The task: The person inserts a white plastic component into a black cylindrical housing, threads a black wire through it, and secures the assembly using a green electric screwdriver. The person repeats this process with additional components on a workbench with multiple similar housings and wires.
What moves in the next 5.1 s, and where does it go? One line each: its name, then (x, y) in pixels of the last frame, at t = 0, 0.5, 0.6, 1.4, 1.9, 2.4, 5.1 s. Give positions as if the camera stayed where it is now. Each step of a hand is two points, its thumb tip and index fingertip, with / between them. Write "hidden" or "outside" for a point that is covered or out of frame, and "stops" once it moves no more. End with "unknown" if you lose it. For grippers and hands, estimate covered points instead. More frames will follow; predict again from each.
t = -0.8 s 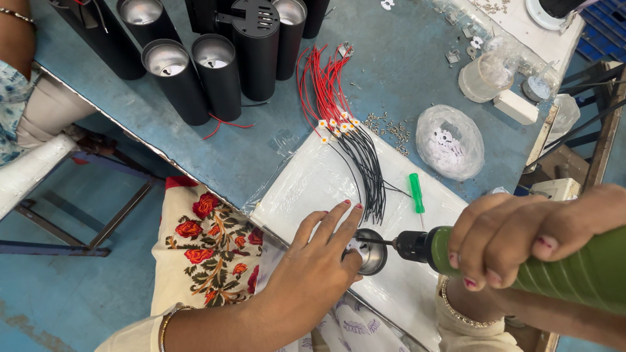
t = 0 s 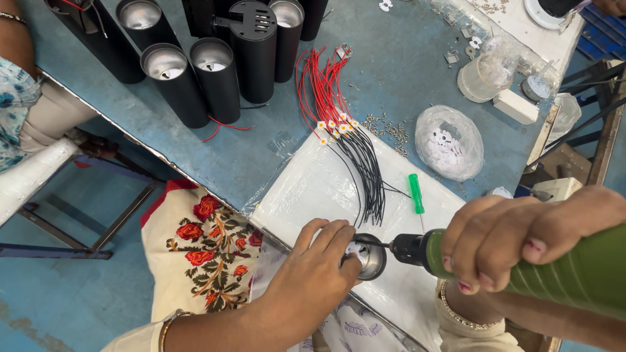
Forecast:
left hand: (353, 281)/(349, 262) (350, 282)/(348, 264) (351, 282)/(348, 265) (351, 283)/(347, 265) (348, 280)/(347, 265) (347, 280)/(347, 264) (297, 236)/(292, 219)
right hand: (550, 275)/(534, 243) (601, 293)/(550, 250) (589, 290)/(541, 255) (586, 293)/(541, 259) (577, 278)/(529, 245) (492, 280)/(526, 241) unknown

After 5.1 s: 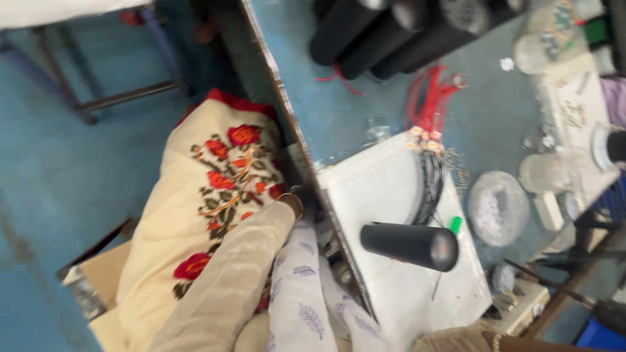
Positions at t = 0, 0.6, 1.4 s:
left hand: (304, 212)/(308, 196) (322, 199)/(319, 185) (312, 226)/(303, 214)

